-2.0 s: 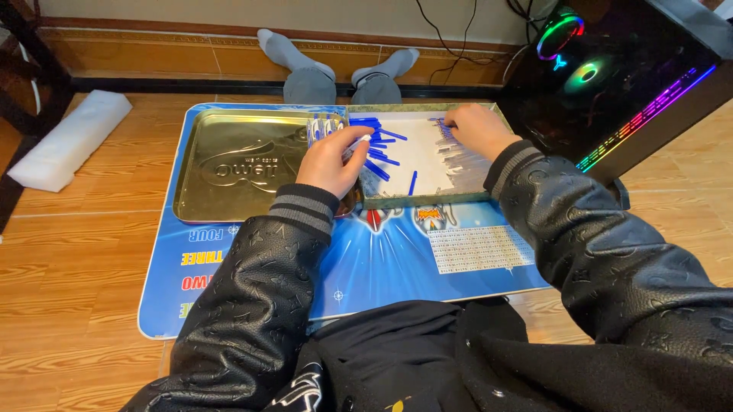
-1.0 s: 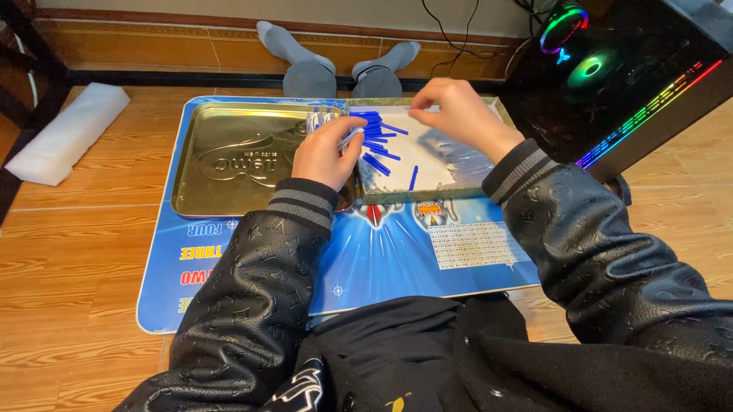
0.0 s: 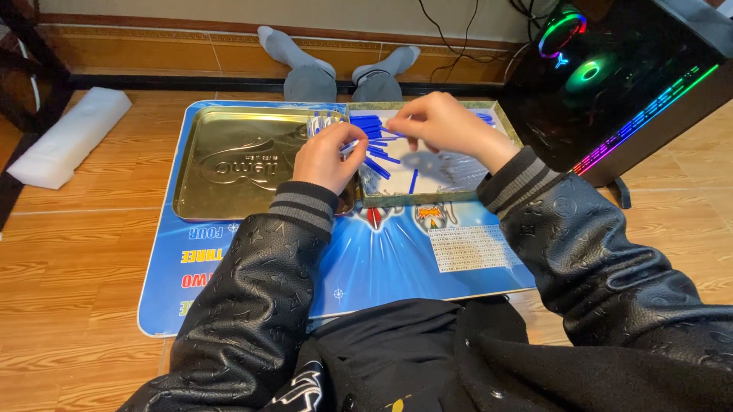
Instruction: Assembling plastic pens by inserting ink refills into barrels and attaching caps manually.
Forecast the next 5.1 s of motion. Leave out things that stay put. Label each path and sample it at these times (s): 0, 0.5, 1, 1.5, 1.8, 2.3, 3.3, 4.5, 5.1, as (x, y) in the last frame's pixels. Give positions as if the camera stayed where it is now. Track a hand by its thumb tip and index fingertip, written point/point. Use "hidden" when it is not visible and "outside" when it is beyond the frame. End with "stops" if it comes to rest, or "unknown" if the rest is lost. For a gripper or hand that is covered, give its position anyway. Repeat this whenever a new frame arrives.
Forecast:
clear pen with white clip: (349, 147) (354, 143) (345, 135) (345, 137) (345, 137) (341, 140) (340, 139) (343, 140) (337, 126)
blue plastic pen cap: hidden hidden hidden (374, 146) (376, 137) (377, 122) (385, 108) (363, 121) (341, 109)
left hand: (364, 143)/(365, 138) (367, 140)/(371, 134) (361, 128)/(362, 111) (361, 132)/(363, 119) (358, 132)/(363, 123) (356, 130)/(358, 121) (360, 131)/(362, 125) (359, 131)/(362, 124) (333, 115)/(341, 101)
right hand: (397, 127)/(393, 132) (386, 99)/(375, 97) (381, 151)/(378, 138) (383, 153)/(377, 143) (386, 144)/(374, 133) (376, 128)/(370, 117) (381, 109)/(378, 103) (369, 126)/(363, 119) (395, 144)/(389, 143)

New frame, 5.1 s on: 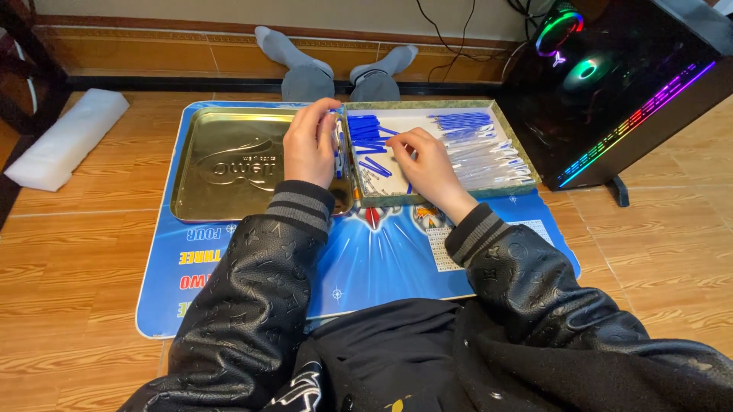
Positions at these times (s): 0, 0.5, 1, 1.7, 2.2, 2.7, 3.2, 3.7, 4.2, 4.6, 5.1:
clear pen with white clip: (336, 128) (331, 116) (223, 84) (291, 121) (287, 139) (303, 139) (303, 135) (302, 127) stops
blue plastic pen cap: (339, 111) (337, 101) (213, 65) hidden hidden hidden hidden hidden hidden hidden hidden
clear pen barrel with white clip: hidden hidden hidden hidden hidden hidden hidden hidden (465, 155) (461, 144) (418, 123)
left hand: (331, 117)/(340, 103) (335, 119)/(321, 82) (233, 98)/(197, 68) (288, 139)/(285, 130) (284, 156)/(284, 153) (305, 158)/(301, 159) (312, 151)/(305, 154) (313, 152)/(305, 144) (313, 150)/(302, 138) (315, 147)/(304, 133) (350, 135)/(346, 119)
right hand: (394, 145)/(388, 145) (394, 149)/(388, 150) (395, 150)/(391, 154) (396, 153)/(390, 155) (396, 154)/(390, 156) (395, 154)/(389, 156) (395, 155)/(389, 157) (399, 149)/(397, 149) (446, 162)/(443, 159) (455, 143)/(459, 146) (435, 81)/(432, 87)

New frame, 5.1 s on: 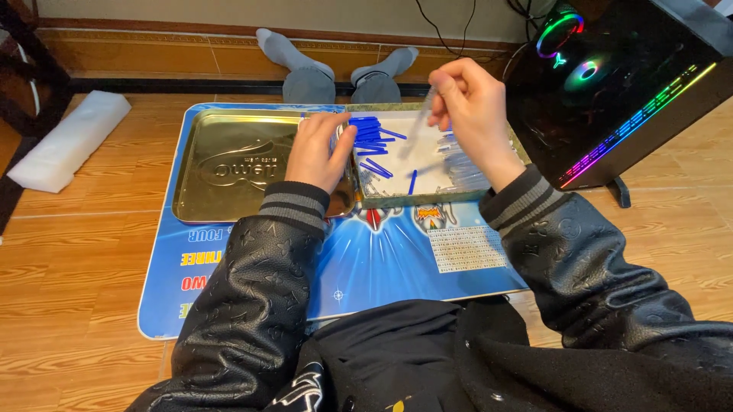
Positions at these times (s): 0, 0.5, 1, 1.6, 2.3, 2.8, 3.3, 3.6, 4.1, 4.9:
clear pen barrel with white clip: (419, 120) (403, 113) (379, 103) (375, 104) (319, 123) (327, 124) (331, 127) (332, 128) (352, 149) (352, 144)
small metal pen spring: hidden hidden hidden hidden hidden hidden hidden (419, 181) (388, 131) (377, 129)
left hand: (351, 133)/(347, 117) (369, 140)/(371, 130) (348, 121)/(348, 111) (345, 120)/(345, 111) (309, 102)/(308, 96) (339, 118)/(338, 102) (345, 124)/(345, 105) (345, 125)/(346, 106) (371, 144)/(374, 136) (369, 140)/(372, 130)
right hand: (437, 78)/(433, 84) (444, 76)/(436, 88) (436, 172)/(432, 168) (440, 194)/(439, 190) (429, 195)/(422, 193) (431, 190)/(420, 190) (429, 193)/(420, 190) (427, 190)/(419, 190) (388, 126)/(392, 110) (375, 128)/(379, 109)

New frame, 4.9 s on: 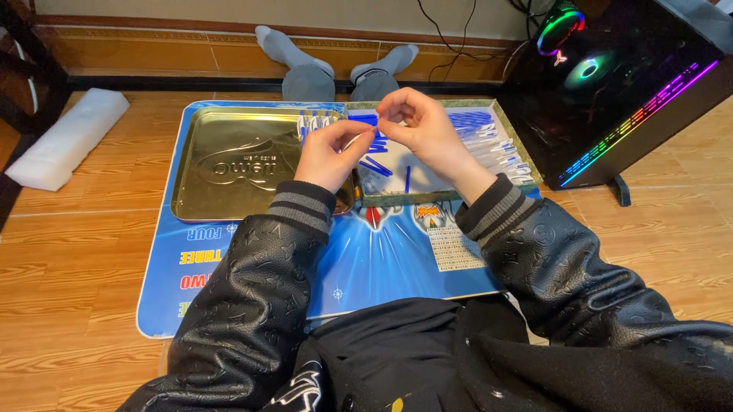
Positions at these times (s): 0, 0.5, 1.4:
right hand: (375, 125)/(379, 106) (417, 115)/(413, 98) (473, 125)/(463, 120)

